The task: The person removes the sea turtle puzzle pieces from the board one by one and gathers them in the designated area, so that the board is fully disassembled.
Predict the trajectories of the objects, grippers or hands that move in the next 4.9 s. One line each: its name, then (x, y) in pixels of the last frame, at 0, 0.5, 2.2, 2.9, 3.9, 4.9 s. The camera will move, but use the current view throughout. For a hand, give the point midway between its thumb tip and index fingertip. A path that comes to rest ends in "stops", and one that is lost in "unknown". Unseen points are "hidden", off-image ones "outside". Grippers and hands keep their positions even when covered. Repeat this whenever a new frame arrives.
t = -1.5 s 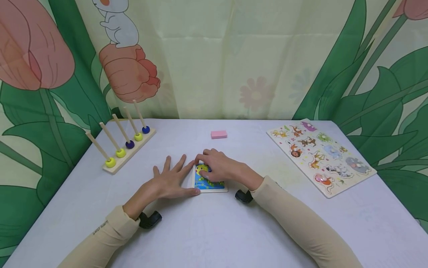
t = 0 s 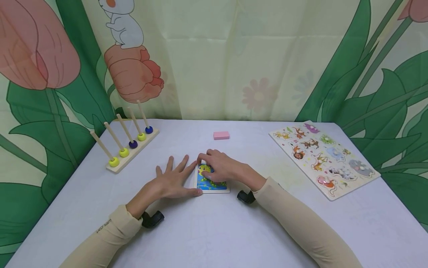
yellow turtle head puzzle piece: (204, 168) (204, 168) (204, 168) (204, 168) (207, 166) (236, 168)
right hand: (201, 170) (201, 170) (203, 169) (203, 169) (208, 168) (238, 169)

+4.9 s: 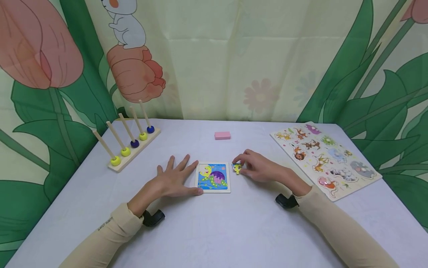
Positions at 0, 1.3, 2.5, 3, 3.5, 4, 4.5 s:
right hand: (239, 169) (241, 169) (214, 171) (209, 171) stops

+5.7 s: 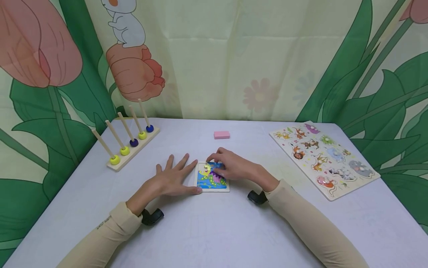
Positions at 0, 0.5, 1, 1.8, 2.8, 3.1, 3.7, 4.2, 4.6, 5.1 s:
blue and yellow puzzle piece: (214, 165) (214, 165) (215, 165) (231, 164) (251, 166) (251, 166) (251, 167) (250, 167) (250, 167) hidden
right hand: (212, 168) (212, 168) (214, 168) (233, 166) (253, 168) (253, 168) (252, 168) (251, 169) (245, 168) (230, 170)

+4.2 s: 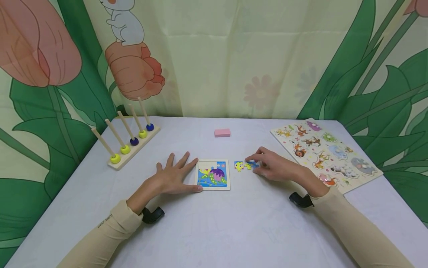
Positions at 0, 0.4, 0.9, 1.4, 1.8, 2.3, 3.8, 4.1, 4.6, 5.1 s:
right hand: (252, 167) (245, 166) (230, 168) (222, 172) (222, 173) (222, 173) (222, 168) stops

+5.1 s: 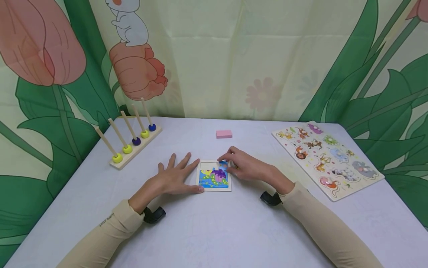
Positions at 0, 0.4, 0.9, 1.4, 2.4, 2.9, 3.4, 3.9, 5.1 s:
yellow turtle head puzzle piece: hidden hidden hidden (240, 166) (240, 166) (240, 166) (240, 166) (240, 166) (209, 169)
blue corner puzzle piece with pink spot: (223, 165) (227, 165) (239, 166) (252, 166) (266, 168) stops
right hand: (224, 167) (229, 167) (240, 167) (252, 167) (268, 168) (267, 168) (264, 165) (242, 168) (211, 171)

